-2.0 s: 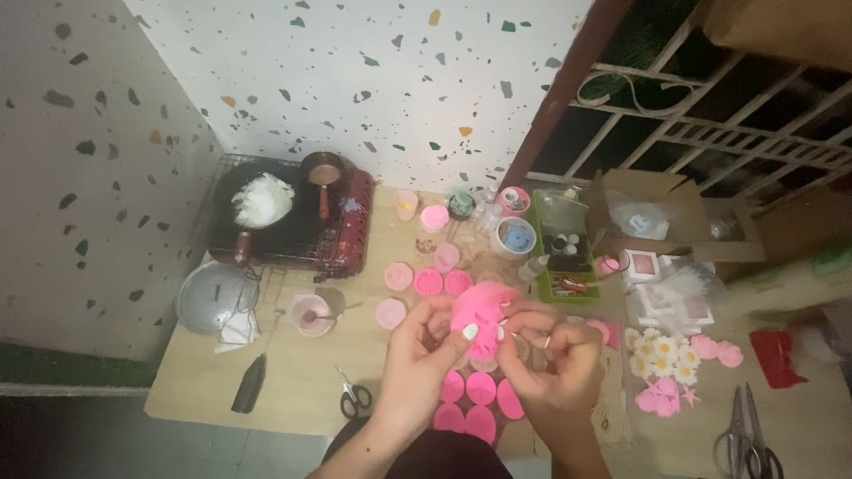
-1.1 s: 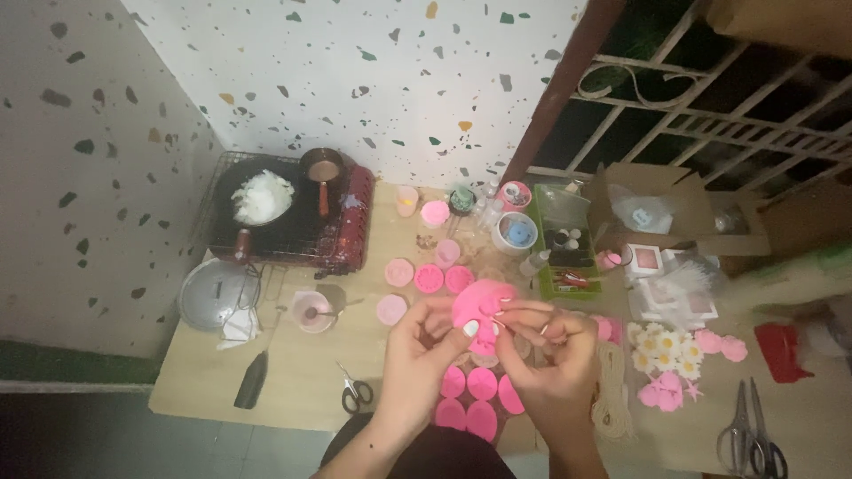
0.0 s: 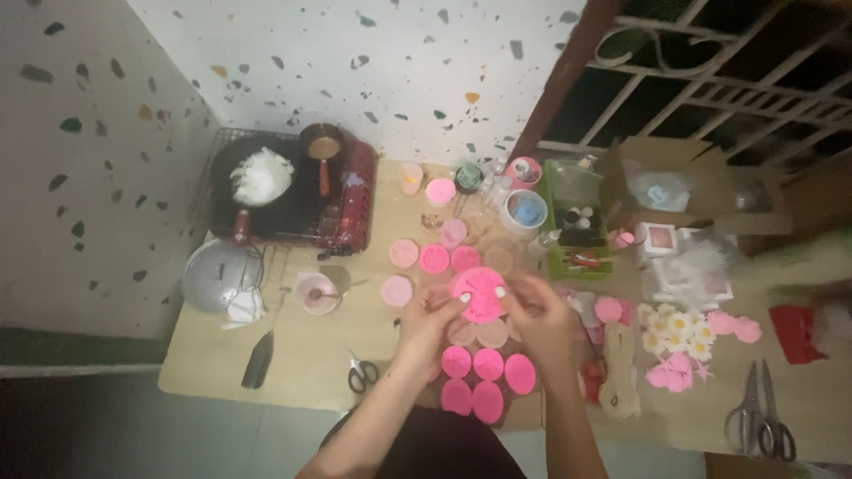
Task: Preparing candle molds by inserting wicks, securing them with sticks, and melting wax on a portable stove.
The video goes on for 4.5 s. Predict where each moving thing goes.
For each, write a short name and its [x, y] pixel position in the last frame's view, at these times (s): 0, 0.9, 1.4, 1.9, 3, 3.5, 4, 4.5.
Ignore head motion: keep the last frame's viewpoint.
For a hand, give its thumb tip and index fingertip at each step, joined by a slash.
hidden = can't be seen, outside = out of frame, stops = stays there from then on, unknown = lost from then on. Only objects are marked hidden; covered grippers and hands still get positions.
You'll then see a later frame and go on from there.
round pink silicone flower mold: hidden [439, 295] [437, 296] [402, 371] [371, 309] [400, 332] [439, 320] [498, 330]
right hand: [510, 294]/[521, 276] [449, 299]/[453, 305] [451, 294]/[456, 292] [421, 364]/[420, 358] [606, 341]/[608, 345] [593, 334]/[600, 335] [611, 317]/[611, 310] [652, 383]/[655, 360]

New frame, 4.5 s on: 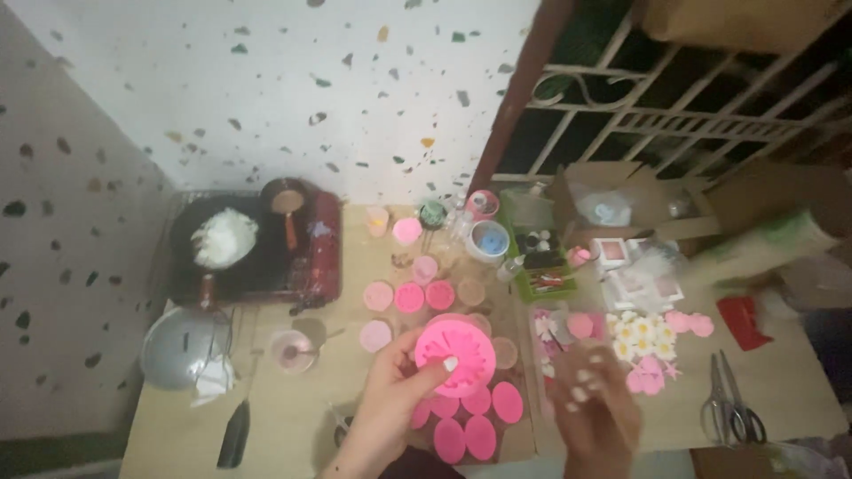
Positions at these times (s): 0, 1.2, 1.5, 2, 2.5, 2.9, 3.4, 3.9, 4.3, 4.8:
round pink silicone flower mold: [454, 357] [426, 335] [431, 343] stops
long thin wooden skewer: [615, 403] [609, 382] [529, 395] [547, 418] [507, 418] [491, 415] [490, 421] [533, 386] [547, 407] [543, 410]
left hand: [449, 364]/[452, 335] [419, 343]/[419, 310] [424, 352]/[424, 320] [427, 363]/[426, 325] [415, 353]/[419, 329] [412, 350]/[417, 324] [418, 358]/[424, 334] [405, 342]/[425, 330] stops
right hand: [603, 383]/[602, 360] [506, 369]/[519, 357] [490, 376]/[522, 374] [487, 383]/[517, 382] [459, 385]/[477, 383] [445, 384]/[455, 377] [440, 382]/[454, 369] [469, 369]/[489, 358] [469, 371]/[487, 365] [465, 374]/[481, 370]

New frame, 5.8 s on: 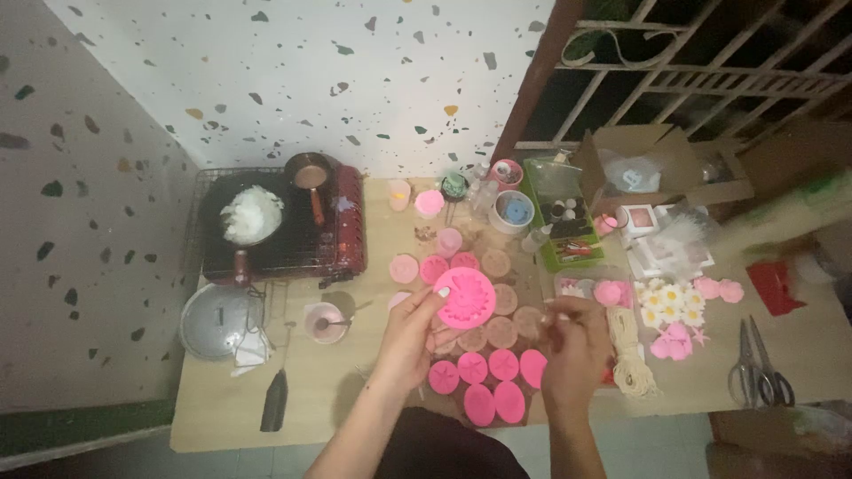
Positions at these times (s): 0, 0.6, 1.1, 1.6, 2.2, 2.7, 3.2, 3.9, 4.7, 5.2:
round pink silicone flower mold: hidden hidden hidden [470, 302] [470, 302] [470, 302] [470, 302] [470, 302] [467, 292] [491, 274]
round pink silicone flower mold: [463, 298] [471, 302] [468, 306] [435, 306] [439, 300] stops
long thin wooden skewer: hidden [498, 285] [539, 294] [587, 346] [626, 390] hidden hidden hidden hidden hidden
left hand: [441, 293]/[456, 283] [457, 300]/[469, 293] [450, 303]/[455, 297] [431, 302]/[426, 296] [428, 294]/[431, 292] [371, 350]/[366, 345] [391, 353]/[382, 345] [486, 346]/[485, 326] [471, 301]/[474, 293] [469, 280]/[469, 266]
right hand: [556, 322]/[550, 307] [480, 311]/[482, 303] [521, 316]/[521, 305] unknown

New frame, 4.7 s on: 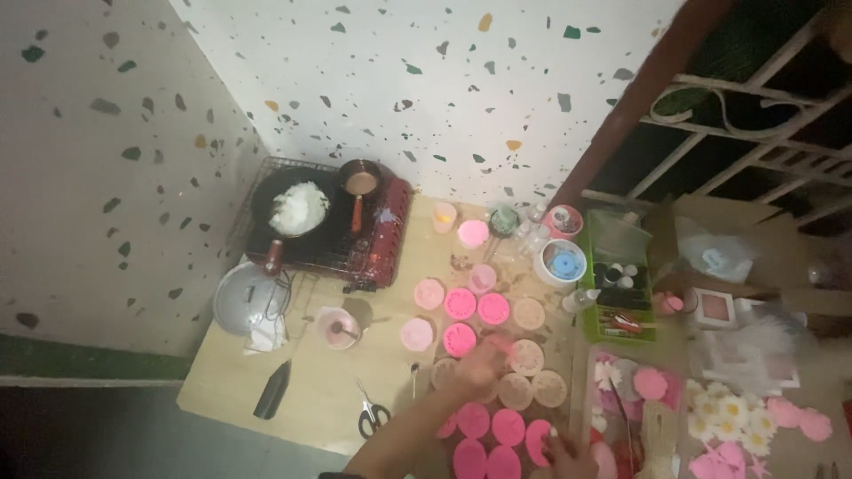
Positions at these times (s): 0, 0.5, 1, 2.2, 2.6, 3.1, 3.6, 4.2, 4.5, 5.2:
round pink silicone flower mold: [497, 347] [517, 358] [503, 387] [511, 399] [513, 410] [516, 418] [519, 424] [520, 433] [521, 436] [514, 444]
left hand: [499, 358]/[504, 351] [491, 355]/[496, 339] [474, 385]/[489, 359] [469, 384]/[485, 370] [473, 396]/[491, 379] [477, 412]/[491, 390] [484, 420]/[496, 398] [491, 437]/[503, 414] [492, 419]/[502, 402] [505, 465]/[506, 407]
right hand: [552, 435]/[551, 429] [540, 392]/[543, 379] [517, 425]/[527, 415] [533, 456]/[553, 469] [534, 456]/[542, 440] [532, 458]/[596, 458] [523, 461]/[597, 466] [519, 463]/[592, 463] [532, 471]/[571, 452] outside/[585, 439]

